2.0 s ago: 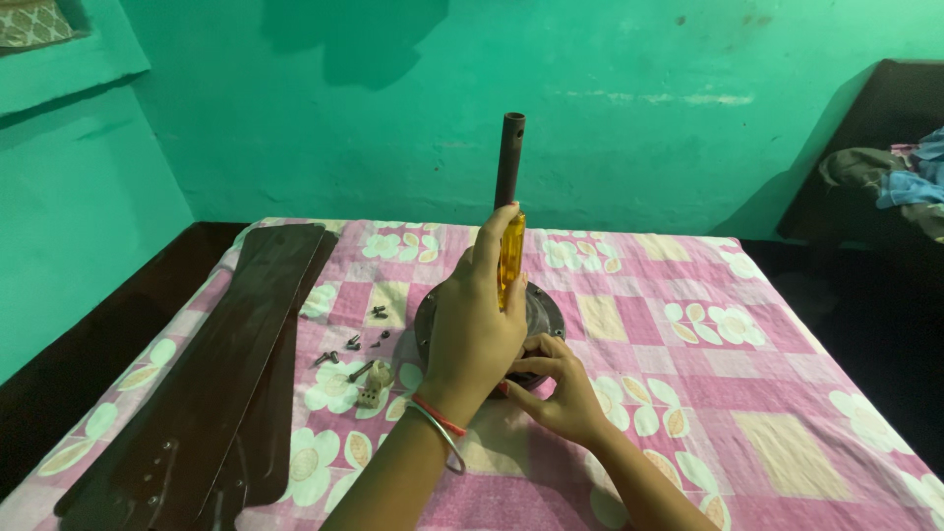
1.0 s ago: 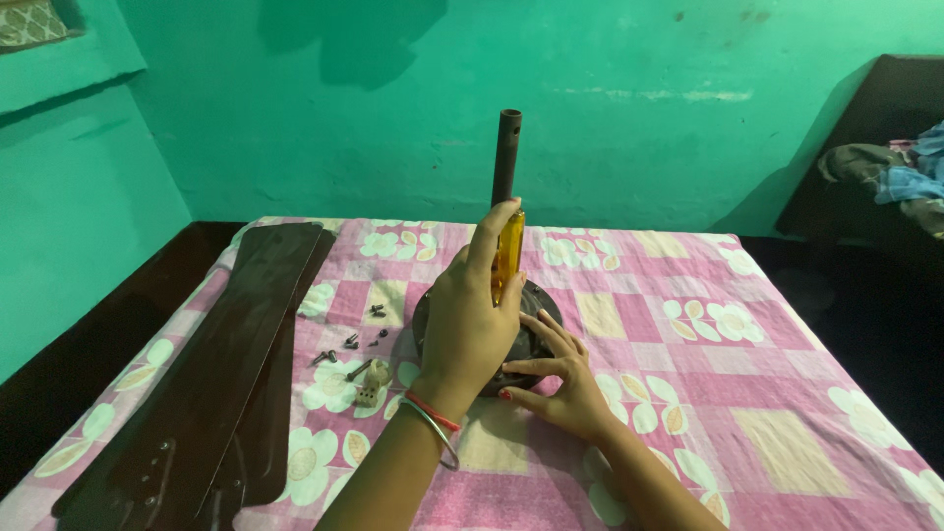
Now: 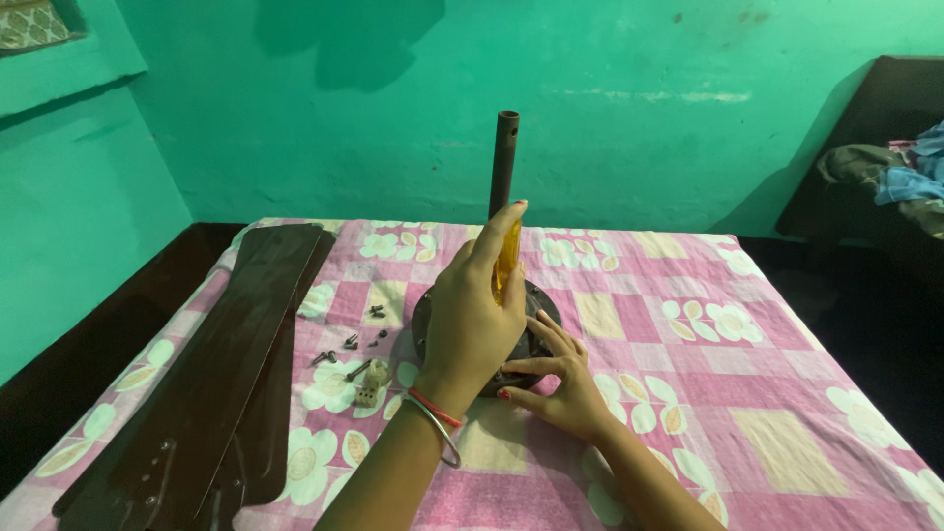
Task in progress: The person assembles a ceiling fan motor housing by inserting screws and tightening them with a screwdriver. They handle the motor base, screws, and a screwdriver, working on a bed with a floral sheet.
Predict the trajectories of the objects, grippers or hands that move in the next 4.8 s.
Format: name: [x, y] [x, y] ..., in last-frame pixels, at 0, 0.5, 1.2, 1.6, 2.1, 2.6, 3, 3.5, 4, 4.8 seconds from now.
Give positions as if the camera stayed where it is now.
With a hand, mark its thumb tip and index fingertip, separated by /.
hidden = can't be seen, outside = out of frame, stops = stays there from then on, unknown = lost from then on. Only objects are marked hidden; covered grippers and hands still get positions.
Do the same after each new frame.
dark fan motor housing with rod: [528, 317] [527, 319] [517, 322] [519, 326] [516, 308] [508, 353] [508, 352] [510, 357] stops
right hand: [508, 401]/[502, 370] [508, 400]/[503, 370] [508, 399]/[503, 371] [510, 401]/[503, 372] [513, 362]/[505, 323] [488, 300]/[481, 279] [498, 313]/[492, 288] [491, 315]/[494, 299] [492, 318]/[496, 302] [497, 326]/[497, 308]

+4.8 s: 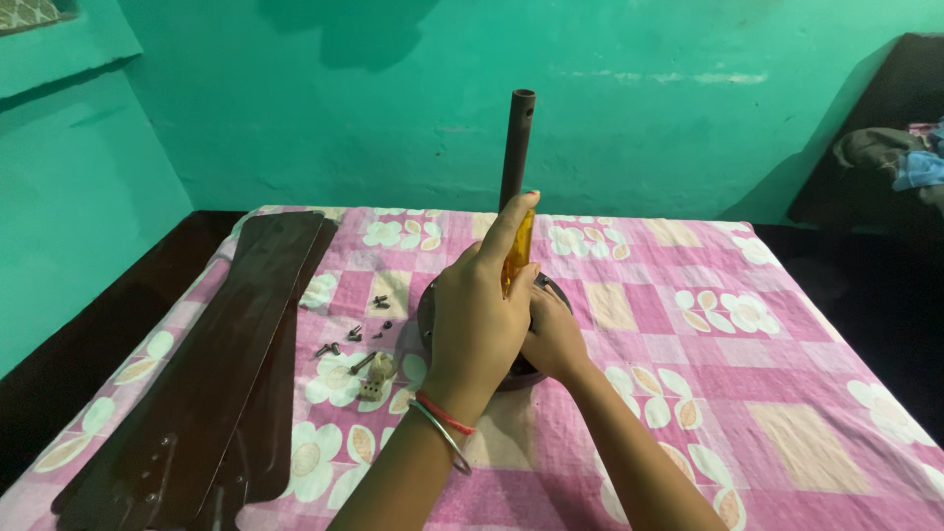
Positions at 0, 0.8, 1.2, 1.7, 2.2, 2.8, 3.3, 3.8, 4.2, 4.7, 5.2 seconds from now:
yellow-handled screwdriver: [516, 258] [519, 254] [528, 243] [516, 250] [523, 274] [507, 443] [490, 442] stops
dark fan motor housing with rod: [522, 354] [520, 355] [520, 360] [518, 359] [516, 364] [495, 317] stops
left hand: [534, 264]/[526, 195] [541, 261]/[525, 182] [543, 261]/[536, 179] [535, 259]/[520, 179] [539, 295]/[511, 198] [503, 452]/[519, 432] [439, 300]/[415, 280] [431, 321]/[418, 310] [431, 318]/[424, 310] [436, 324]/[429, 319] [438, 320]/[439, 321]
right hand: [506, 319]/[505, 299] [504, 322]/[502, 292] [506, 324]/[507, 301] [506, 322]/[504, 288] [515, 332]/[515, 312] [536, 328]/[522, 310] [550, 321]/[556, 286] [561, 316]/[554, 311] [560, 328]/[553, 324] [563, 324]/[552, 346] [568, 318]/[558, 335]

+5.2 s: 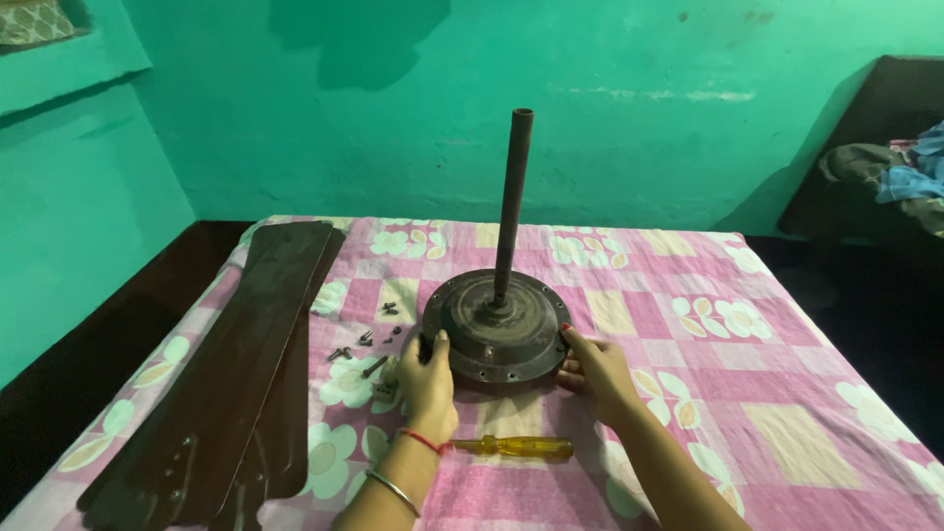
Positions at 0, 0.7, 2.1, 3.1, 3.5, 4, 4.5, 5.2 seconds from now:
left hand: [441, 331]/[442, 331] [447, 352]/[449, 371] [422, 335]/[436, 351] [450, 350]/[455, 357] [439, 346]/[446, 356] [435, 337]/[440, 356] [430, 335]/[441, 343] [429, 346]/[436, 356]
right hand: [567, 328]/[558, 345] [559, 343]/[550, 350] [544, 355]/[534, 355] [562, 340]/[551, 346] [553, 331]/[544, 330] [555, 338]/[545, 339] [556, 340]/[552, 333] [549, 340]/[538, 346]

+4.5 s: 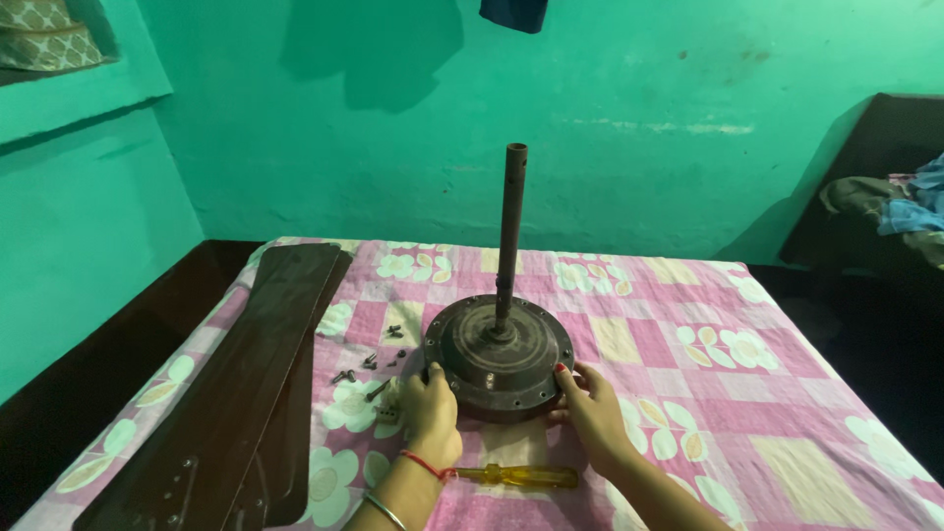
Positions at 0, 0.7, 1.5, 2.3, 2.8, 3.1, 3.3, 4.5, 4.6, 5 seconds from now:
beige plastic connector clamp: [391, 401] [391, 401] [391, 401] [391, 401] [391, 401] [391, 401] [391, 401] [372, 398] [375, 397] [391, 367]
left hand: [434, 362]/[444, 370] [433, 374]/[440, 383] [503, 303]/[500, 283] [508, 304]/[504, 293] [390, 312]/[389, 304] [339, 349]/[344, 345] [330, 354]/[329, 349] [382, 424]/[367, 404] [378, 419]/[367, 405] [382, 378]/[389, 359]
right hand: [560, 369]/[556, 362] [552, 370]/[542, 375] [499, 340]/[506, 319] [495, 336]/[499, 318] [503, 351]/[504, 324] [461, 364]/[478, 314] [395, 383]/[390, 363] [395, 359]/[385, 354] [392, 352]/[378, 349] [422, 336]/[414, 324]

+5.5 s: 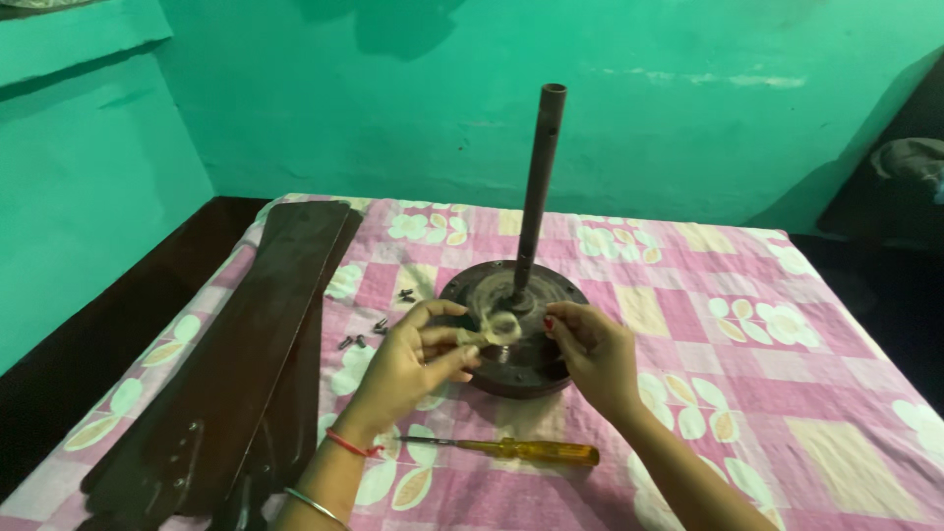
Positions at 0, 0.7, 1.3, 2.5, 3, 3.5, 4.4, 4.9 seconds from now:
yellow-handled screwdriver: [509, 448] [509, 448] [509, 448] [509, 448] [509, 448] [509, 448] [509, 448] [586, 423]
beige plastic connector clamp: [499, 332] [532, 296] [529, 291] [525, 291] [528, 289] [525, 286] [532, 282] [534, 281]
left hand: [469, 352]/[465, 321] [516, 300]/[511, 276] [512, 297]/[507, 274] [512, 297]/[502, 281] [514, 294]/[515, 269] [515, 289]/[512, 272] [524, 292]/[516, 279] [526, 295]/[519, 283]
right hand: [552, 322]/[550, 306] [559, 318]/[559, 304] [533, 315]/[531, 298] [533, 306]/[538, 295] [532, 303]/[531, 287] [535, 295]/[531, 281] [548, 350]/[548, 341] [609, 456]/[618, 445]

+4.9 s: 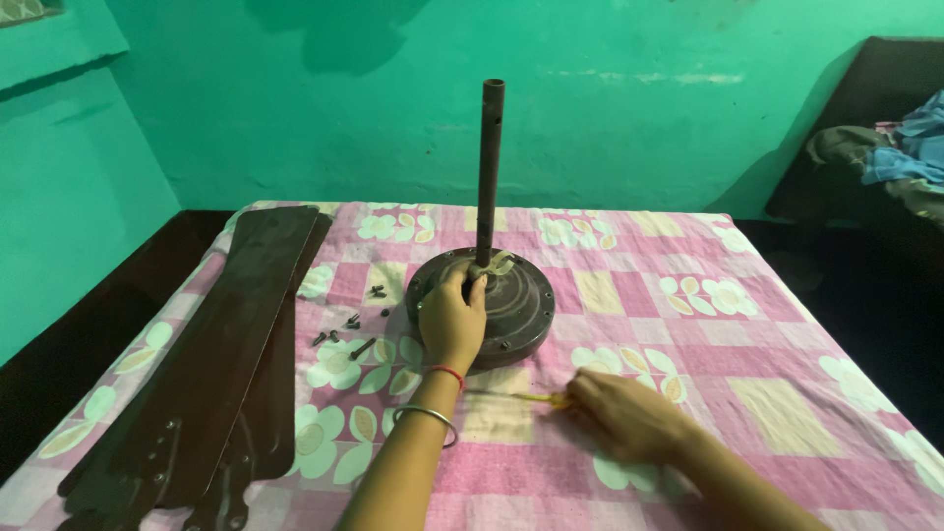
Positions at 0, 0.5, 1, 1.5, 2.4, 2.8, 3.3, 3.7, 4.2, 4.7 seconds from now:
yellow-handled screwdriver: [555, 398] [557, 329] [554, 349] stops
right hand: [568, 419]/[577, 409] [567, 356]/[567, 329] [565, 374]/[563, 347] [562, 373]/[560, 346] [560, 374]/[563, 345] [566, 374]/[570, 350] [559, 372]/[563, 342] [565, 364]/[572, 337] [564, 363]/[570, 336] [567, 365]/[563, 343]

